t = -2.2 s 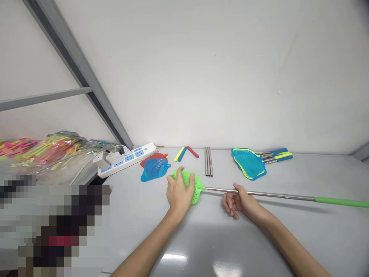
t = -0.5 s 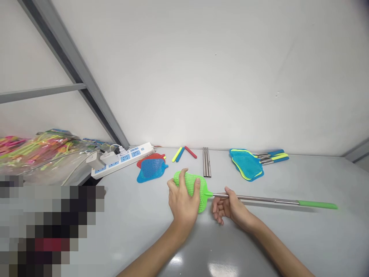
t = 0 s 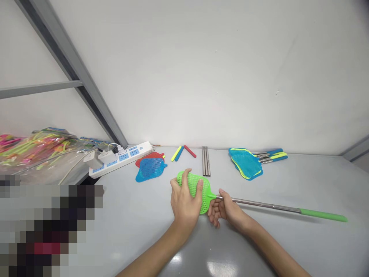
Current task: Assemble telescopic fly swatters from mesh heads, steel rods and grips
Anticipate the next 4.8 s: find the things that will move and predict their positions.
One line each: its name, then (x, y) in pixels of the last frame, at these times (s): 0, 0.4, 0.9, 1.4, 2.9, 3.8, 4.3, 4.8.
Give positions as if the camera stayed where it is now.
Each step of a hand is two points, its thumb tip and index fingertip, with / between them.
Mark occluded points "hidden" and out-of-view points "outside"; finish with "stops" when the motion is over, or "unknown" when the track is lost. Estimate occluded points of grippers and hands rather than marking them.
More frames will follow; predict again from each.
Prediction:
green telescopic fly swatter: (258, 204) (259, 197) (232, 179) (233, 181) (238, 185) stops
left hand: (200, 181)/(189, 170) (198, 180)/(188, 167) (186, 170)/(175, 161) (187, 171)/(177, 163) (190, 173)/(181, 166) stops
right hand: (217, 188)/(210, 214) (220, 184)/(222, 204) (250, 173)/(253, 184) (254, 173)/(258, 182) (258, 177)/(260, 187) stops

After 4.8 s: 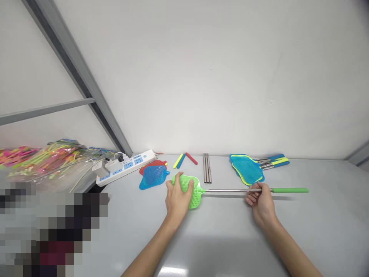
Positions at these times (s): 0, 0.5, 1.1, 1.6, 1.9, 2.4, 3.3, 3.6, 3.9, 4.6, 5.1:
left hand: (190, 180)/(183, 173) (192, 184)/(184, 178) (190, 182)/(183, 177) (191, 183)/(183, 178) (192, 185)/(185, 180) (198, 186)/(191, 180) (197, 183)/(189, 177) (199, 184)/(188, 177) (200, 185)/(188, 178) (200, 186)/(187, 178) (198, 183)/(186, 177)
right hand: (257, 182)/(259, 192) (258, 185)/(261, 194) (257, 186)/(257, 195) (256, 186)/(257, 197) (256, 187)/(256, 198) (250, 189)/(249, 200) (245, 187)/(245, 197) (245, 187)/(244, 197) (243, 188)/(245, 199) (242, 188)/(244, 198) (240, 187)/(242, 198)

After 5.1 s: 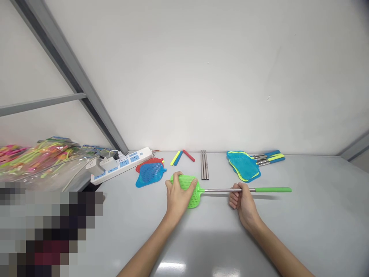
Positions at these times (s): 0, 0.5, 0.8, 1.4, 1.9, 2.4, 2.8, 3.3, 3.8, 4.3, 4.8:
left hand: (195, 181)/(183, 175) (189, 178)/(184, 174) (185, 177)/(184, 175) (177, 177)/(179, 173) (177, 176)/(180, 175) (178, 175)/(180, 175) (179, 174)/(181, 175) (180, 174)/(181, 175) (178, 175)/(181, 175) (189, 175)/(192, 177) (198, 180)/(201, 186)
right hand: (237, 184)/(238, 194) (236, 184)/(238, 194) (236, 184)/(237, 194) (239, 183)/(240, 194) (239, 182)/(241, 192) (239, 182)/(241, 192) (240, 181)/(241, 191) (241, 180)/(242, 191) (240, 180)/(242, 191) (244, 180)/(246, 189) (248, 181)/(252, 193)

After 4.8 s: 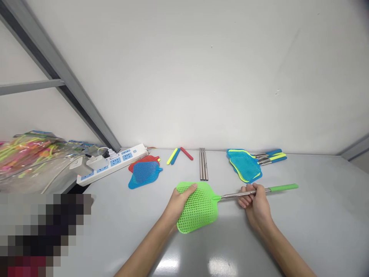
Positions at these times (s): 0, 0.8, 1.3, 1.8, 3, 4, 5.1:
green telescopic fly swatter: (235, 195) (234, 196) (224, 186) (233, 202) (224, 193) (225, 193) (225, 189)
left hand: (197, 184)/(200, 190) (199, 186)/(201, 193) (192, 180)/(196, 183) (206, 193)/(205, 201) (193, 181)/(196, 187) (192, 181)/(196, 184) (190, 180)/(194, 179)
right hand: (252, 183)/(256, 196) (238, 186)/(238, 201) (254, 176)/(250, 177) (266, 186)/(274, 196) (255, 178)/(262, 190) (244, 179)/(240, 183) (233, 185)/(225, 185)

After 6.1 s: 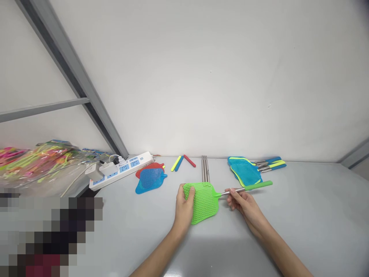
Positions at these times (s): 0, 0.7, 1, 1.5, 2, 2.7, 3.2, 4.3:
green telescopic fly swatter: (227, 192) (234, 188) (243, 184) (269, 172) (257, 171) (257, 170) (257, 171) hidden
blue mesh swatter head: (151, 179) (151, 179) (151, 179) (151, 180) (156, 184) (166, 186) (171, 190) (177, 194)
left hand: (194, 187)/(193, 192) (203, 190)/(208, 190) (185, 180)/(188, 176) (176, 183)/(169, 177) (180, 185)/(173, 179) (185, 187)/(181, 181) (181, 193)/(184, 182) (187, 191)/(187, 184)
right hand: (232, 190)/(225, 191) (241, 184)/(240, 185) (248, 181)/(249, 183) (272, 170)/(276, 172) (260, 168)/(263, 170) stops

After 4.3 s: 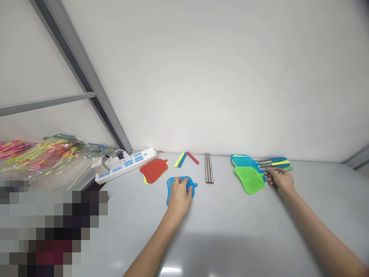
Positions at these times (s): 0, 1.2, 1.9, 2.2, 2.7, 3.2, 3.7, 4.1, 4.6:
blue mesh swatter head: (180, 189) (181, 189) (185, 195) (191, 194) (201, 196) (201, 196) (200, 196) stops
steel telescopic rod: (211, 168) (214, 168) (220, 172) (223, 171) (243, 175) (239, 179) stops
left hand: (191, 187)/(190, 180) (196, 198)/(186, 174) (197, 204)/(188, 183) (201, 195)/(192, 181) (209, 196)/(200, 179) (210, 196)/(201, 180) (208, 195)/(200, 180) (207, 192)/(202, 182) (207, 192)/(201, 182)

